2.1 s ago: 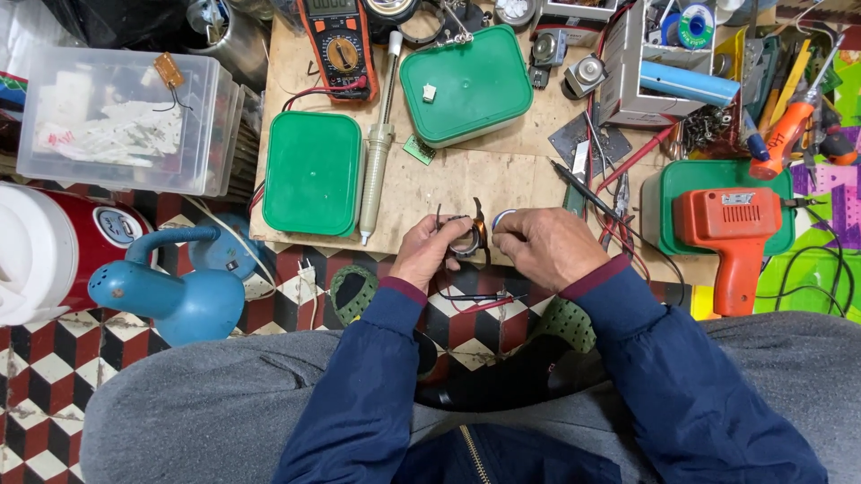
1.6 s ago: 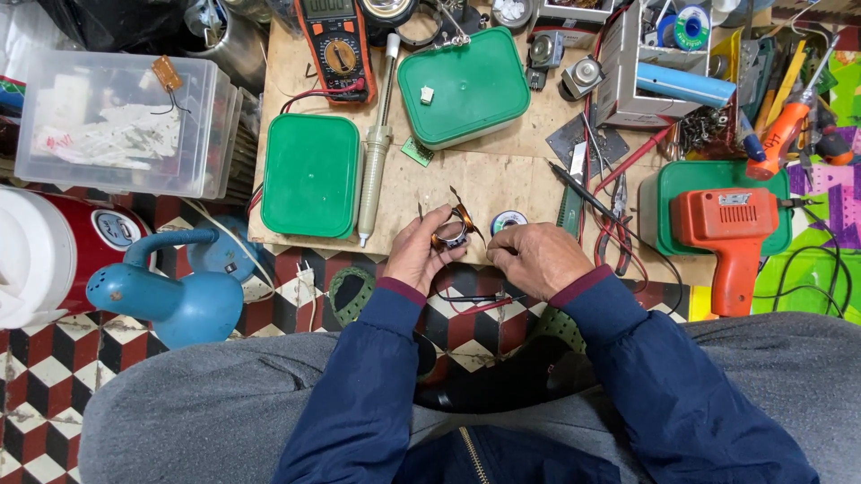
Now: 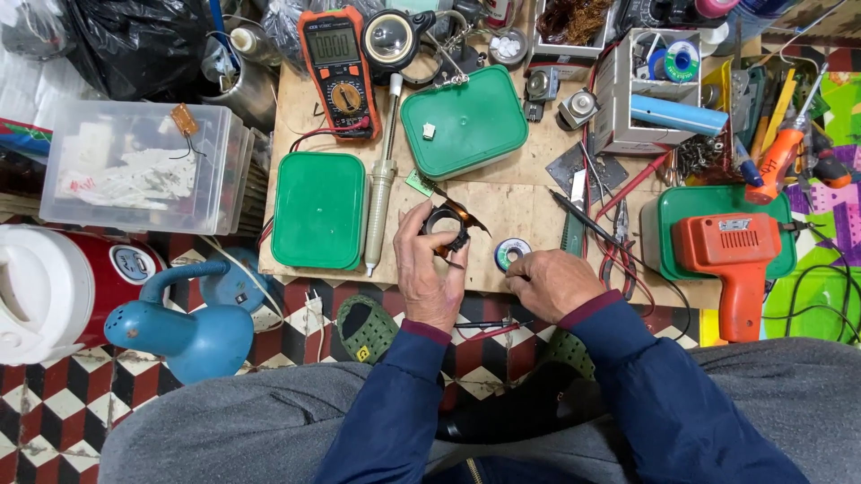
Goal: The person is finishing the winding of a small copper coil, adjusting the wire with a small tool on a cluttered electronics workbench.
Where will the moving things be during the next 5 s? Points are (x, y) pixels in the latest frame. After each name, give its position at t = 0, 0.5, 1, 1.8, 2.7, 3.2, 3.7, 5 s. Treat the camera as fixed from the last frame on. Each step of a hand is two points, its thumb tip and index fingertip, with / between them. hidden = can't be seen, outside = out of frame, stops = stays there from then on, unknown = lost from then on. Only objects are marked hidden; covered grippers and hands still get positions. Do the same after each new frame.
black motor stator with copper coils: (447, 230) (450, 228) (458, 235) (460, 244) (496, 287) (487, 281) (474, 254) (471, 258)
left hand: (469, 237)/(455, 236) (466, 235)/(443, 222) (460, 229)/(442, 220) (449, 228)/(445, 228) (495, 264)/(492, 269) (495, 277)/(485, 263) (483, 261)/(468, 239) (459, 240)/(461, 242)
right hand: (515, 280)/(513, 289) (520, 281)/(514, 292) (520, 282)/(516, 291) (515, 284)/(516, 294) (517, 237)/(510, 235) (524, 227)/(515, 228) (520, 256)/(510, 263) (509, 274)/(506, 279)

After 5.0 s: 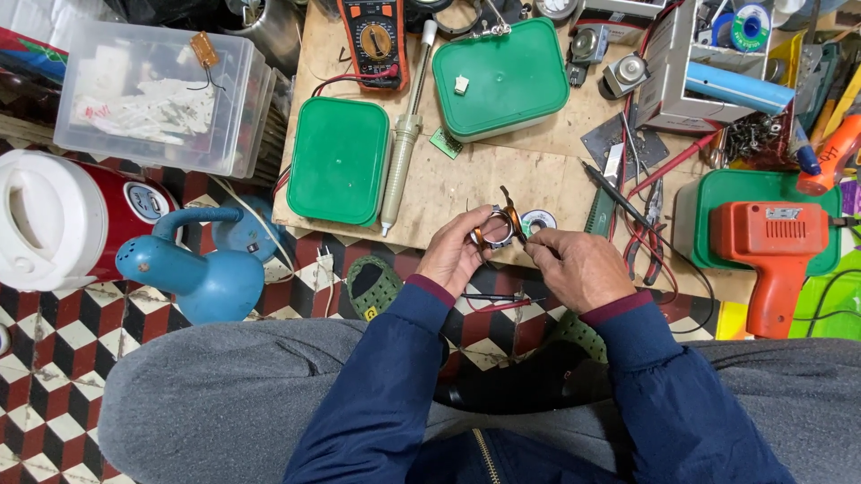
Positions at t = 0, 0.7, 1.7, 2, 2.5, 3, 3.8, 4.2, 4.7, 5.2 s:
black motor stator with copper coils: (496, 229) (487, 224) (494, 232) (506, 251) (504, 248) (478, 221) (472, 219) (474, 215) (473, 213) (471, 209)
left hand: (487, 209)/(487, 211) (467, 199)/(489, 222) (477, 207)/(493, 226) (499, 224)/(503, 228) (504, 233)/(506, 231) (475, 207)/(475, 208) (462, 197)/(467, 203) (458, 197)/(463, 196) (456, 197)/(462, 192) (454, 191)/(461, 191)
right hand: (537, 248)/(532, 253) (532, 246)/(529, 252) (535, 243)/(523, 240) (537, 215)/(526, 215) (534, 195)/(526, 194) (529, 226)/(518, 239) (526, 226)/(525, 233) (522, 240)/(523, 249) stops

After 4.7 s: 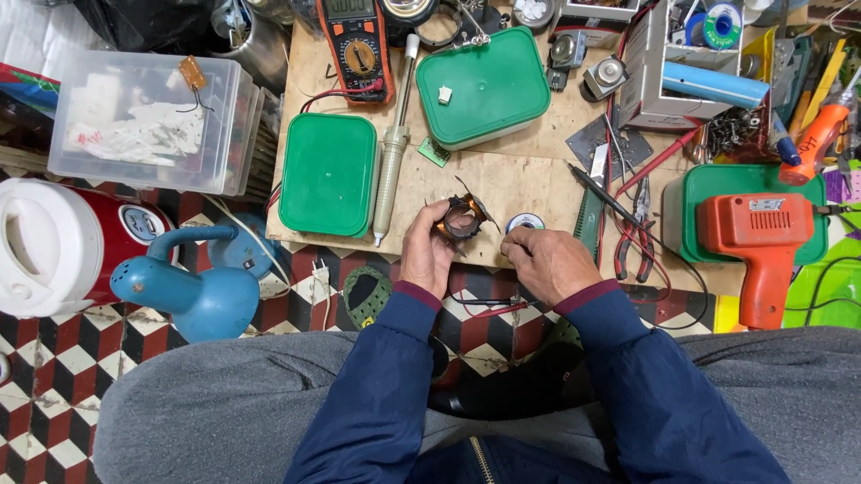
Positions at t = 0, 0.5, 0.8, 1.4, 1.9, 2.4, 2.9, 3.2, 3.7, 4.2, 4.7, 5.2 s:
black motor stator with copper coils: (460, 221) (458, 217) (484, 240) (486, 256) (486, 253) (497, 243) (482, 224) (474, 218) (465, 210) (466, 210) (472, 219) (465, 217)
small wire spool with green and white label: (525, 229) (525, 229) (525, 229) (519, 224) (521, 221) (521, 208) stops
left hand: (442, 206)/(449, 201) (440, 199)/(448, 200) (471, 206)/(481, 217) (489, 234)/(486, 233) (492, 236)/(487, 230) (515, 260)/(503, 232) (499, 239)/(484, 221) (493, 229)/(476, 215) (481, 218)/(459, 203) (472, 208)/(453, 196) (461, 203)/(454, 204) (446, 197)/(449, 206)
right hand: (509, 246)/(508, 253) (512, 249)/(506, 255) (515, 236)/(502, 237) (517, 203)/(507, 204) (527, 197)/(518, 201) (547, 172)/(538, 175) (537, 189)/(529, 194) (531, 214)/(520, 225) (529, 226)/(526, 234) (527, 227)/(526, 234) (523, 229)/(521, 235) (521, 231)/(514, 236)

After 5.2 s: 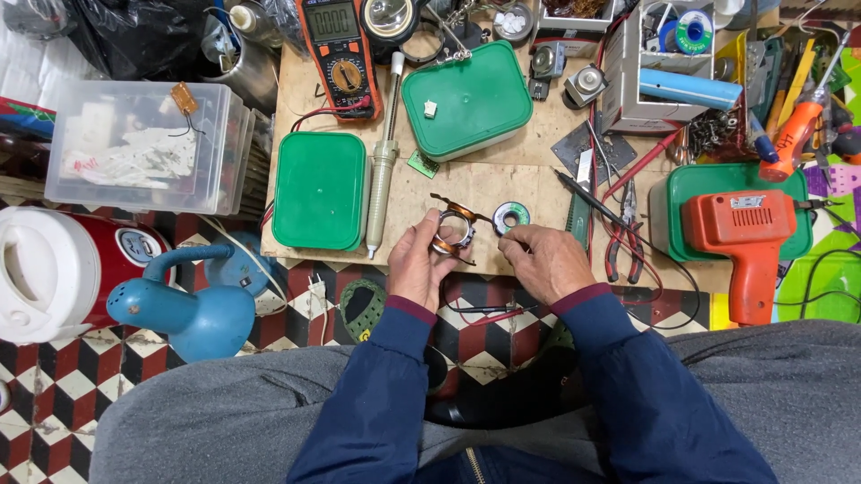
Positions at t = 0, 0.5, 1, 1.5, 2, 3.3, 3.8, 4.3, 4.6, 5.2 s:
black motor stator with copper coils: (453, 231) (473, 264) (474, 267) (456, 252) (448, 243) (473, 271) (471, 266) (457, 249) stops
left hand: (433, 212)/(437, 221) (460, 229)/(472, 237) (474, 237)/(471, 248) (441, 224)/(441, 237) (431, 216)/(435, 229) (471, 233)/(473, 248) (471, 237)/(466, 248) (441, 222)/(447, 232) (435, 218)/(446, 230) (451, 223)/(443, 230)
right hand: (508, 243)/(503, 248) (498, 226)/(487, 232) (498, 221)/(491, 221) (497, 247)/(495, 260) (494, 263)/(493, 273) (500, 222)/(493, 224) (501, 228)/(495, 228) (497, 254)/(494, 262) stops

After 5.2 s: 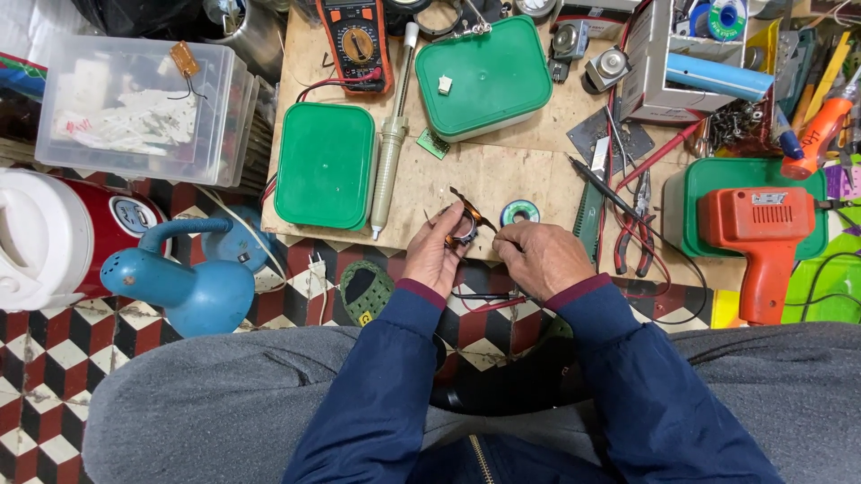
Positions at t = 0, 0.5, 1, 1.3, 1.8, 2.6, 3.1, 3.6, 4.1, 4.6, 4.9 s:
black motor stator with copper coils: (461, 227) (458, 219) (458, 221) (467, 226) (485, 251) (476, 236) (463, 226) (458, 225) (490, 254) (479, 236) (468, 226)
small wire spool with green and white label: (519, 216) (519, 216) (519, 216) (519, 216) (508, 218) (509, 225) (526, 232) (526, 232) (515, 225) (529, 227) (537, 229)
left hand: (462, 205)/(452, 211) (457, 202)/(445, 200) (447, 200)/(448, 203) (458, 202)/(461, 208) (499, 248)/(491, 225) (492, 239)/(475, 215) (463, 211)/(452, 202) (454, 205)/(451, 202) (504, 254)/(496, 228) (494, 251)/(481, 215) (480, 228)/(466, 203)
right hand: (503, 243)/(497, 250) (509, 246)/(503, 247) (505, 246)/(499, 247) (504, 233)/(492, 234) (505, 193)/(496, 196) (514, 214)/(507, 229) (510, 247)/(506, 255) (509, 248)/(501, 256) (508, 204)/(500, 207) (513, 203)/(504, 206) (511, 238)/(505, 243)

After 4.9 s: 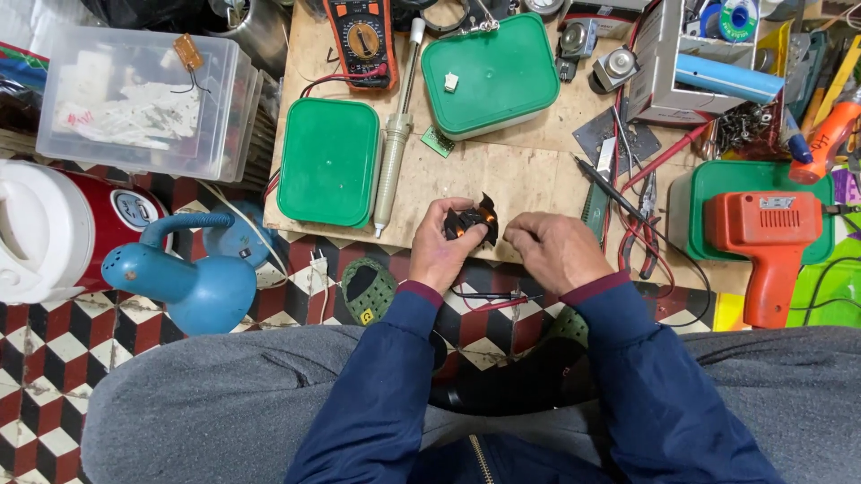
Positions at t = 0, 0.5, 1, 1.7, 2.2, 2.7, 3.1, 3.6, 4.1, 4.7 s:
black motor stator with copper coils: (471, 223) (468, 222) (463, 222) (468, 226) (499, 261) (488, 249) (478, 233) (470, 211) stops
left hand: (483, 225)/(469, 200) (479, 216)/(463, 201) (458, 209)/(451, 208) (458, 208)/(468, 216) (509, 261)/(507, 238) (498, 264)/(490, 226) (489, 247)/(473, 227) (481, 225)/(465, 212) (479, 218)/(459, 203) (468, 209)/(453, 203)
right hand: (514, 235)/(508, 240) (506, 244)/(504, 254) (509, 244)/(505, 251) (514, 238)/(505, 239) (524, 221)/(512, 219) (521, 221)/(514, 221) (518, 222)/(514, 224) (523, 225)/(516, 231) (521, 233)/(516, 238) (512, 238)/(509, 243)

